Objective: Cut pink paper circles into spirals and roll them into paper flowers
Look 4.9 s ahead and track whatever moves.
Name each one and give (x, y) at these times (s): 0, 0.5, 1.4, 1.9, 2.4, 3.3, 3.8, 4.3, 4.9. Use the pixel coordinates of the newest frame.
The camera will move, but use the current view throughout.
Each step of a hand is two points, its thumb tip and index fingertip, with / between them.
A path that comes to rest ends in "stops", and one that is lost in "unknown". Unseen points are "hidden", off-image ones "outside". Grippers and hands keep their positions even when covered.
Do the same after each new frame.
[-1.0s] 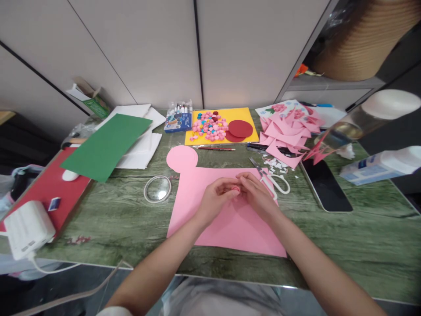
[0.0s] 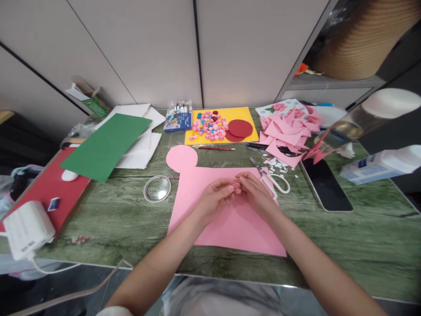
small rolled pink paper flower: (236, 187) (236, 191) (236, 187) (233, 190) (237, 187) (217, 180) (219, 177) (206, 166) (208, 124)
thin wooden stick: hidden hidden hidden hidden hidden (237, 182) (290, 197) outside (238, 191)
left hand: (234, 188)/(234, 184) (237, 192)/(234, 182) (237, 191)/(235, 185) (238, 195)/(232, 181) (238, 192)/(238, 187) (223, 180)/(215, 169) (222, 177)/(219, 172) (210, 165)/(204, 156) (209, 120)/(206, 118)
right hand: (243, 178)/(237, 179) (241, 178)/(238, 180) (241, 179)/(237, 180) (240, 180)/(237, 179) (241, 180)/(237, 179) (252, 175)/(248, 175) unknown

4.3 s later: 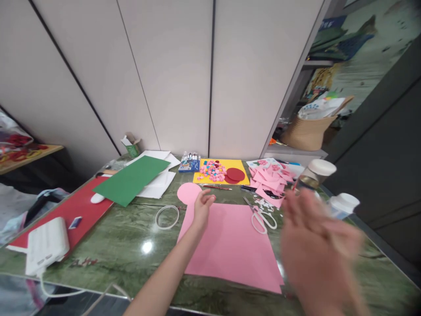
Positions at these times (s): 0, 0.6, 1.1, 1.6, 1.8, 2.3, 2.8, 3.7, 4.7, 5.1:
small rolled pink paper flower: (211, 197) (213, 169) hidden hidden hidden hidden hidden hidden hidden hidden
thin wooden stick: (332, 226) (238, 219) (239, 229) stops
pink paper circle: (189, 193) (189, 193) (191, 194) (191, 193) (191, 194) (191, 192) (196, 182) (210, 190) (216, 196) (218, 199)
white-handled scissors: (259, 216) (259, 216) (259, 216) (254, 213) (259, 219) (259, 218) (259, 217) (252, 214) (248, 220) (248, 219)
left hand: (215, 196)/(210, 190) (214, 166)/(212, 164) (193, 185)/(190, 183) (187, 193)/(182, 183) (185, 190)/(181, 183) (183, 187)/(183, 185) (190, 177)/(188, 178) (206, 179)/(208, 176) (211, 181)/(214, 180) (212, 189)/(219, 180)
right hand: (278, 208)/(272, 196) (231, 222)/(229, 205) (243, 224)/(234, 223) (256, 214)/(251, 209) (263, 220)/(265, 218) (261, 221)/(266, 221) (261, 220)/(267, 221) (251, 216)/(250, 218) (244, 220)/(247, 225) (244, 220)/(247, 224)

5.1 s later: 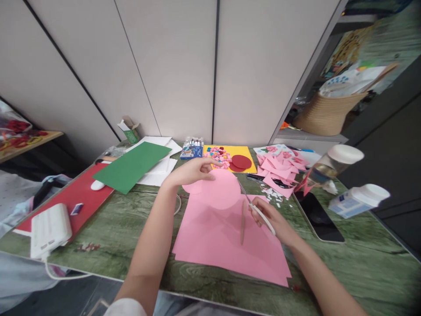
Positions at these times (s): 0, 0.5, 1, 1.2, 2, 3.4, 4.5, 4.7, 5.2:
pink paper circle: (222, 189) (220, 185) (219, 186) (219, 185) (220, 188) (225, 181) (224, 182) (223, 182) (225, 186)

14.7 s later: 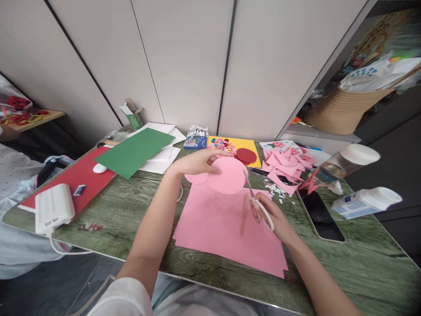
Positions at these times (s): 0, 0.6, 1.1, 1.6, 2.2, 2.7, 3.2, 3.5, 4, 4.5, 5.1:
left hand: (219, 172)/(232, 158) (220, 172)/(232, 159) (220, 171)/(233, 156) (219, 170)/(232, 157) (220, 171)/(234, 157) (220, 169)/(233, 158) (222, 171)/(235, 159) (222, 170)/(232, 159) (224, 172)/(236, 163) (223, 171)/(235, 161) (223, 172)/(235, 166)

